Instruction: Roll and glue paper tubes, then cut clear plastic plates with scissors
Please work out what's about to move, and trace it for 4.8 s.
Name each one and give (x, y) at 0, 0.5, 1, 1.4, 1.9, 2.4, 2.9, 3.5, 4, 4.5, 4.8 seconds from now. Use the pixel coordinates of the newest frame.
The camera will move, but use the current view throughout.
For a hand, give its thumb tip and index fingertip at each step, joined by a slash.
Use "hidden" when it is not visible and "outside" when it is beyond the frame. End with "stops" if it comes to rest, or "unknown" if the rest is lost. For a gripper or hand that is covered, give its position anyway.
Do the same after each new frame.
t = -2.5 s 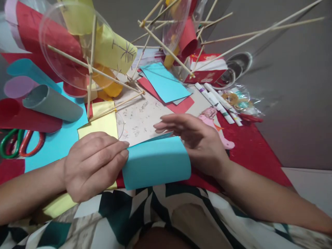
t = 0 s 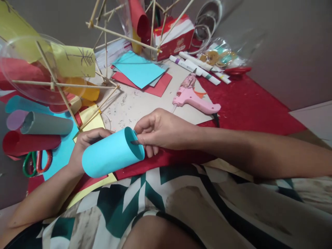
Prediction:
light blue paper tube: (113, 153) (105, 153) (122, 162) (124, 166) (131, 170) (131, 154) (163, 125) (131, 148) (127, 163) (130, 167) (130, 167)
left hand: (115, 149)/(115, 144) (105, 145)/(109, 146) unknown
right hand: (135, 143)/(140, 148) (140, 156)/(129, 151) (136, 137)/(130, 146) (137, 147)/(125, 151) (135, 158)/(122, 159) (131, 140)/(124, 142) (148, 121)/(140, 124) (133, 136)/(129, 137) (126, 146)/(119, 143) (133, 151)/(121, 154) (131, 158)/(118, 156)

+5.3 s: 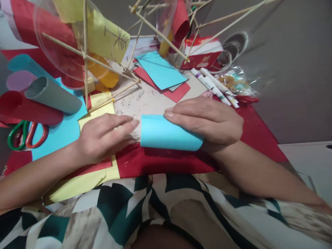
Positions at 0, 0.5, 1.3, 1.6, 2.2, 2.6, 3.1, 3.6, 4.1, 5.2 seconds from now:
light blue paper tube: (169, 133) (158, 142) (144, 107) (145, 114) (142, 119) (146, 120) (150, 151) (166, 138) (158, 133) (161, 111)
left hand: (131, 139)/(135, 132) (135, 123)/(126, 145) (131, 115)/(126, 125) (135, 122)/(132, 123) (133, 122)/(125, 133) (136, 125)/(127, 136) (136, 115)/(125, 116) (151, 87)/(140, 104) (158, 102)/(154, 98) (152, 89)/(142, 99)
right hand: (179, 123)/(160, 123) (162, 136)/(152, 142) (153, 115)/(157, 112) (155, 115)/(156, 122) (155, 114)/(168, 129) (158, 113)/(167, 127) (150, 136)/(170, 141) (161, 100)/(160, 119) (160, 97)/(161, 108) (170, 91)/(167, 91)

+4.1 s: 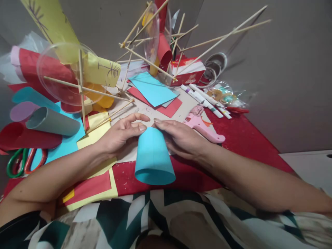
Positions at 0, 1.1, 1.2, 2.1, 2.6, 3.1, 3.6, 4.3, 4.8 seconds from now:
light blue paper tube: (154, 156) (154, 135) (146, 122) (151, 121) (152, 119) (152, 121) (172, 104) (163, 110) (168, 109)
left hand: (151, 126)/(148, 121) (144, 115)/(137, 124) (133, 106)/(127, 115) (151, 124)/(148, 128) (152, 128)/(149, 128) (154, 131)/(152, 129) (134, 110)/(134, 122) (132, 109)/(127, 131) (140, 121)/(129, 125)
right hand: (151, 123)/(155, 131) (161, 114)/(159, 114) (186, 99)/(180, 98) (152, 129)/(152, 127) (150, 132)/(151, 129) (149, 131)/(152, 131) (173, 104)/(177, 109) (166, 109)/(172, 114) (169, 115)/(176, 125)

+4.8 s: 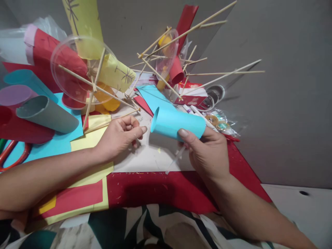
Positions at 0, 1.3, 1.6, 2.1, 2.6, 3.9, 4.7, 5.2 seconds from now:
light blue paper tube: (178, 124) (174, 127) (167, 133) (165, 134) (167, 130) (163, 131) (163, 130) (156, 125)
left hand: (151, 131)/(137, 134) (160, 136)/(151, 134) (155, 133)/(147, 143) (156, 141)/(153, 142) (160, 143)/(155, 139) (167, 141)/(152, 132) (165, 138)/(153, 130) (156, 127)/(145, 121)
right hand: (179, 131)/(183, 142) (170, 135)/(175, 142) (164, 145)/(165, 146) (163, 148)/(164, 149) (172, 142)/(166, 143) (177, 140)/(176, 146) (176, 134)/(173, 142) (215, 119)/(188, 128)

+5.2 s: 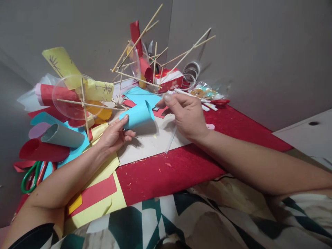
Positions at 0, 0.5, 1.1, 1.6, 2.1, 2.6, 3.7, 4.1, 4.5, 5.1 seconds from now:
light blue paper tube: (136, 116) (138, 120) (143, 109) (129, 118) (134, 136) (143, 112) (140, 117) (137, 123) (137, 124) (137, 127)
left hand: (133, 117)/(130, 117) (141, 125)/(137, 127) (131, 119)/(128, 114) (131, 125)/(131, 125) (137, 135)/(139, 131) (128, 125)/(123, 106) (132, 123)/(126, 137) (136, 125)/(135, 131) (140, 130)/(136, 134) (142, 130)/(135, 140)
right hand: (162, 94)/(158, 108) (142, 122)/(156, 128) (149, 109)/(158, 114) (152, 109)/(154, 105) (147, 135)/(140, 130) (156, 100)/(158, 102) (149, 114)/(155, 119) (151, 113)/(151, 125) (143, 126)/(146, 127) (143, 130)/(143, 128)

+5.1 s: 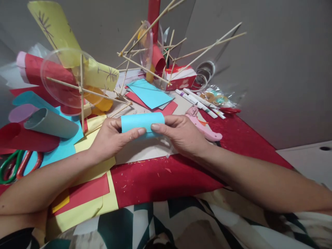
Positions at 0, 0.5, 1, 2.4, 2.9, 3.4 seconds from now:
light blue paper tube: (143, 125) (145, 125) (145, 123) (150, 133) (137, 121) (140, 127)
left hand: (149, 130)/(138, 140) (152, 134)/(142, 143) (144, 127)/(141, 129) (153, 157)/(149, 104) (145, 134)/(141, 110) (146, 144)/(140, 104)
right hand: (149, 129)/(148, 126) (147, 138)/(148, 133) (149, 130)/(149, 125) (147, 119)/(147, 130) (161, 105)/(158, 99) (142, 144)/(150, 89)

